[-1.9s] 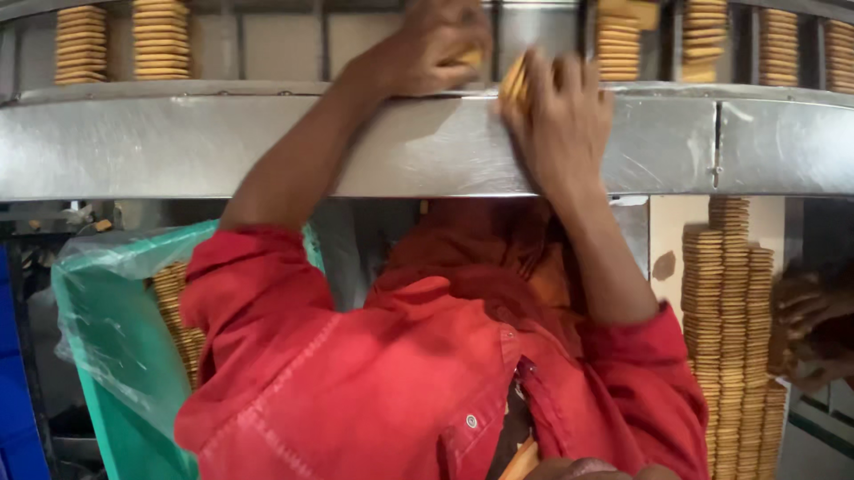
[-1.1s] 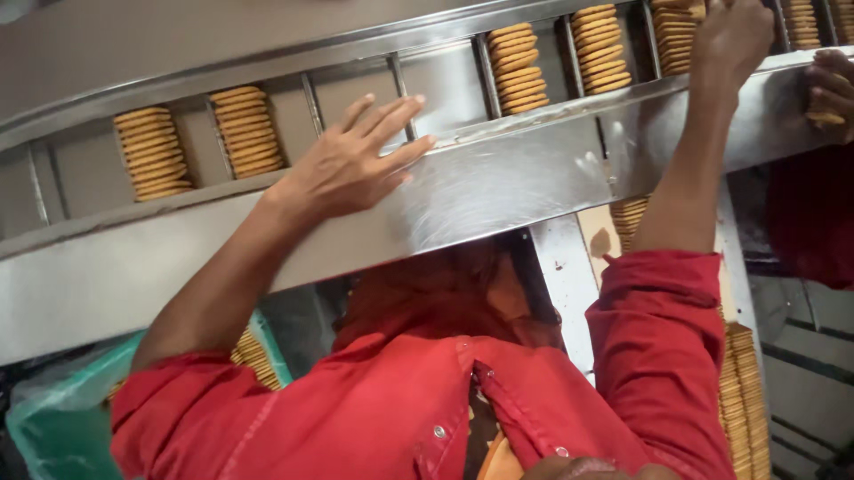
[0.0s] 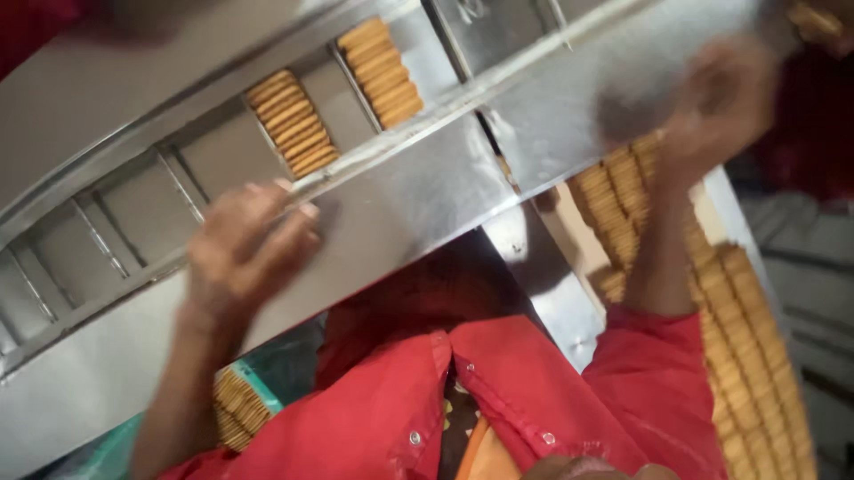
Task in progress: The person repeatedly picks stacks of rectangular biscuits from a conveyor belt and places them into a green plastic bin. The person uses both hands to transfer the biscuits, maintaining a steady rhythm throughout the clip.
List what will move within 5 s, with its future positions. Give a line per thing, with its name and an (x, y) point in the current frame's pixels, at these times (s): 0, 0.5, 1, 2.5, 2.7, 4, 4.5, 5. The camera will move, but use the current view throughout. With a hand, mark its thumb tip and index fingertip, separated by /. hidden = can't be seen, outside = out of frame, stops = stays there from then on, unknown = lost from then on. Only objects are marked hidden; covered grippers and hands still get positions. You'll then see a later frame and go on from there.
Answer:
stack of rectangular biscuits: hidden (593, 198) (526, 182) hidden hidden hidden hidden hidden
stack of rectangular biscuits: hidden hidden hidden hidden hidden (529, 242) (383, 38) hidden
stack of rectangular biscuits: hidden hidden hidden hidden hidden (547, 256) (460, 35) hidden
left hand: (321, 235)/(317, 212) (559, 191)/(586, 167) (511, 197)/(531, 155) (532, 157)/(549, 132) (524, 268)/(570, 242) (526, 264)/(553, 235) (396, 56)/(403, 20) unknown
right hand: (682, 91)/(682, 89) (589, 231)/(627, 220) (530, 199)/(549, 165) (441, 243)/(468, 195) (483, 278)/(511, 243) (526, 267)/(557, 245) (456, 69)/(481, 14) (509, 103)/(526, 66)

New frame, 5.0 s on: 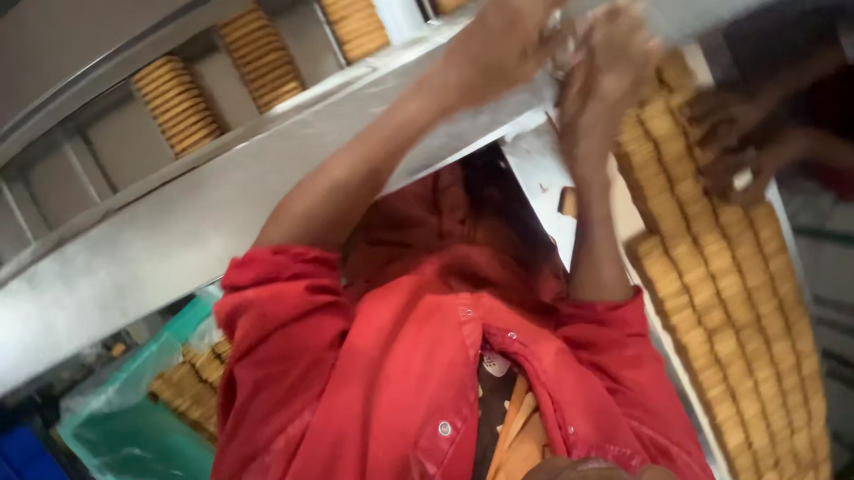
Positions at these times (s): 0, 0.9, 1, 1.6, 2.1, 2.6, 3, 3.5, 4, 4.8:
stack of rectangular biscuits: hidden (546, 126) (542, 129) (622, 114) (317, 143) (143, 131) (226, 118) (346, 77) hidden hidden
stack of rectangular biscuits: hidden (594, 147) (580, 142) (650, 200) (386, 160) (464, 105) (323, 169) (425, 47) hidden hidden
right hand: (580, 60)/(600, 23) (605, 158)/(627, 137) (575, 157)/(605, 126) (640, 205)/(660, 174) (395, 185)/(388, 128) (461, 134)/(476, 84) (349, 191)/(320, 127) (460, 118)/(472, 69) (480, 279)/(478, 259) (612, 277)/(642, 249)

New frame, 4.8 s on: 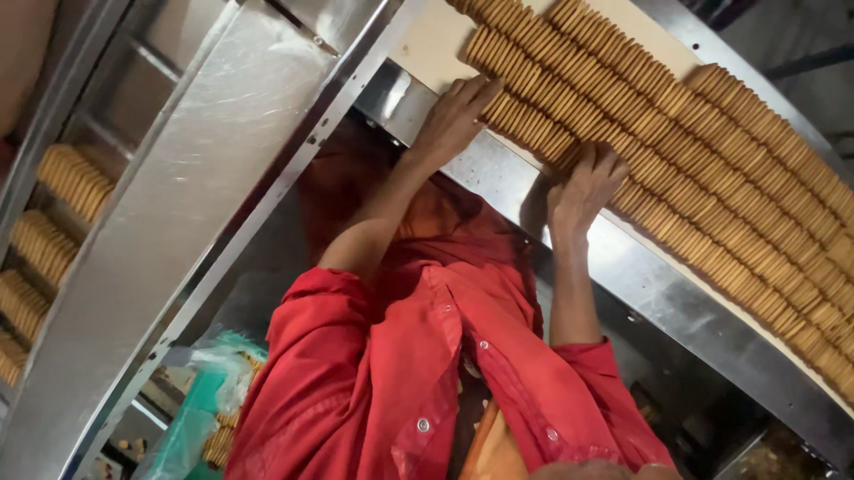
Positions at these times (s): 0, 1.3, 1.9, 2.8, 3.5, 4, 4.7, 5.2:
stack of rectangular biscuits: (507, 115) (41, 135) (114, 89) hidden hidden hidden hidden hidden
stack of rectangular biscuits: (554, 144) (339, 105) (202, 3) hidden hidden hidden hidden hidden
stack of rectangular biscuits: hidden hidden hidden (493, 43) (490, 95) (350, 97) (41, 191) (97, 127)
stack of rectangular biscuits: hidden hidden hidden (520, 63) (495, 108) (384, 127) (229, 106) (123, 64)
left hand: (473, 123)/(493, 79) (105, 146)/(44, 99) (82, 136)/(44, 103) (480, 69)/(494, 18) (499, 131)/(497, 73) (375, 148)/(374, 128) (48, 202)/(52, 195) unknown
right hand: (566, 184)/(584, 143) (324, 135)/(315, 66) (211, 35)/outside (526, 83)/(551, 52) (489, 131)/(496, 87) (387, 142)/(390, 81) (253, 124)/(235, 68) (168, 92)/(138, 31)

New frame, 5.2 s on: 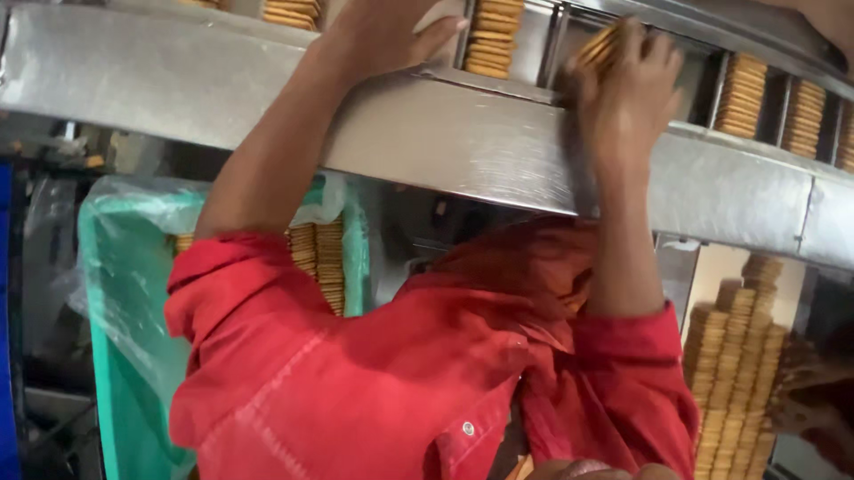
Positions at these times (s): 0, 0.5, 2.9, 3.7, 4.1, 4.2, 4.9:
stack of rectangular biscuits: (600, 51) (703, 102) hidden hidden hidden hidden hidden
stack of rectangular biscuits: hidden hidden hidden (700, 251) (664, 227) (681, 250) (728, 427)
right hand: (574, 81)/(620, 38) (667, 198)/(692, 176) (707, 108)/(705, 112) (721, 289)/(752, 276) (673, 245)/(708, 220) (671, 271)/(712, 245) (717, 429)/(745, 422)

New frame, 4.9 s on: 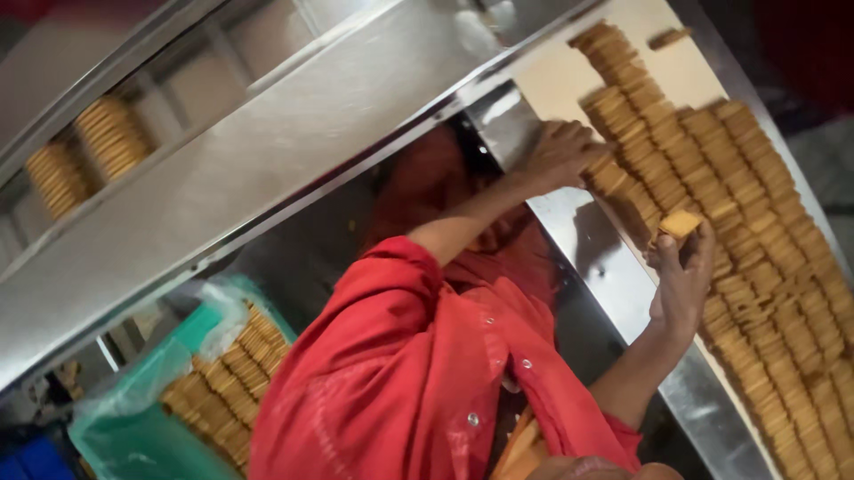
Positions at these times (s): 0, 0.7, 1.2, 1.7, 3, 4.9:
stack of rectangular biscuits: (678, 228) outside hidden hidden hidden hidden
stack of rectangular biscuits: (603, 171) (160, 67) hidden hidden hidden hidden
stack of rectangular biscuits: hidden hidden hidden (595, 191) (50, 139) hidden
left hand: (581, 187)/(611, 147) (192, 78)/(170, 38) (391, 181)/(401, 142) (566, 194)/(595, 164) (94, 154)/(29, 116) (489, 142)/(505, 118)
right hand: (665, 236)/(693, 213) outside (434, 155)/(440, 106) (617, 237)/(636, 208) unknown

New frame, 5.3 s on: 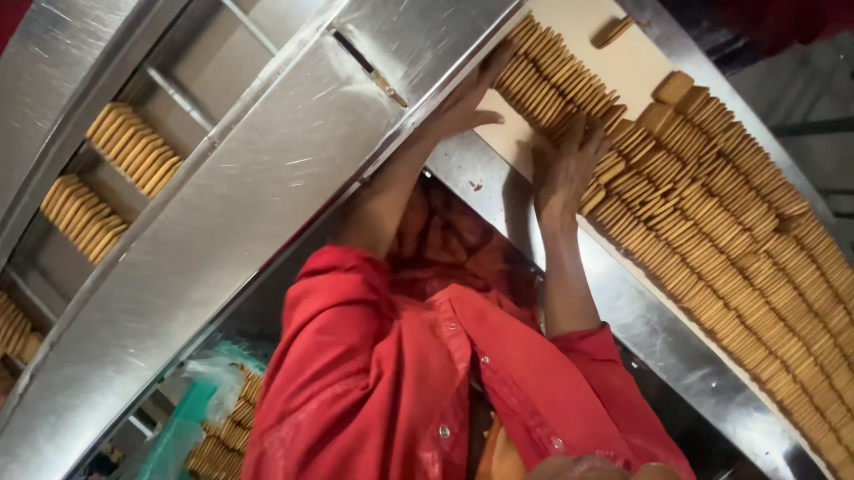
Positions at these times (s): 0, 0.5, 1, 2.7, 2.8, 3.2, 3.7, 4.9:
stack of rectangular biscuits: (534, 96) (480, 93) (572, 67) hidden hidden hidden hidden hidden
left hand: (507, 126)/(513, 52) (472, 120)/(471, 74) (487, 200)/(511, 179) (480, 8)/(475, 2) (507, 38)/(501, 32) (478, 161)/(493, 115) (510, 169)/(529, 125) (535, 122)/(562, 101)
right hand: (540, 152)/(573, 118) (489, 111)/(512, 70) (525, 77)/(560, 13) unknown

